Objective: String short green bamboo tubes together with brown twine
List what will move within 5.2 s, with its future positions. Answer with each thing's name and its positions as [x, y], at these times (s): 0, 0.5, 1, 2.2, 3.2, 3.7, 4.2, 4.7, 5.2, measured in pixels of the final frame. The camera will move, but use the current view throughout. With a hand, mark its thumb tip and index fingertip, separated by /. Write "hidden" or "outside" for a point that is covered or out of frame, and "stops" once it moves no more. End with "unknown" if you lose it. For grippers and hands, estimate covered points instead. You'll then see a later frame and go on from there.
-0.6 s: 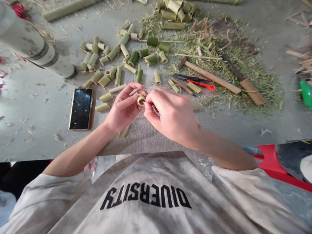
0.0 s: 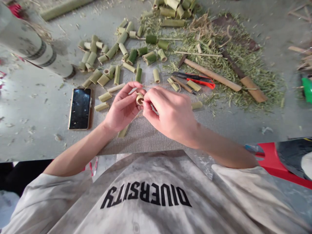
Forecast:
short pale green bamboo tube: [140, 99] [140, 99] [140, 99] [140, 99] [136, 96] [136, 102] [139, 103] [142, 98] [145, 94]
brown twine: [139, 115] [139, 115] [139, 116] [139, 115] [140, 115] [144, 115] [148, 115] [153, 115] [143, 109]
left hand: [140, 89]/[139, 87] [140, 86]/[138, 87] [140, 87]/[139, 88] [141, 87]/[138, 87] [137, 89]/[126, 82] [138, 100]/[133, 99] [146, 107]/[132, 106] [143, 105]/[139, 105] [136, 97]/[141, 99]
right hand: [148, 99]/[144, 102] [149, 99]/[144, 100] [149, 99]/[143, 99] [149, 97]/[145, 99] [144, 98]/[145, 105] [136, 105]/[138, 105] [138, 104]/[140, 108] [144, 96]/[143, 96] [146, 92]/[148, 92]

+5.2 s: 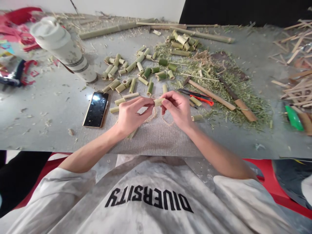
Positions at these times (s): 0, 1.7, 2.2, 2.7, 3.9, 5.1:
short pale green bamboo tube: [158, 102] [164, 99] [174, 90] [168, 97] [154, 112] hidden
brown twine: [155, 114] [154, 109] [156, 108] [158, 108] [148, 120] [147, 109]
left hand: [151, 104]/[155, 106] [140, 88]/[139, 83] unknown
right hand: [161, 100]/[160, 101] [164, 95]/[167, 98] [174, 88]/[175, 86] [169, 96]/[164, 93] [154, 112]/[152, 109] [149, 120]/[143, 123]

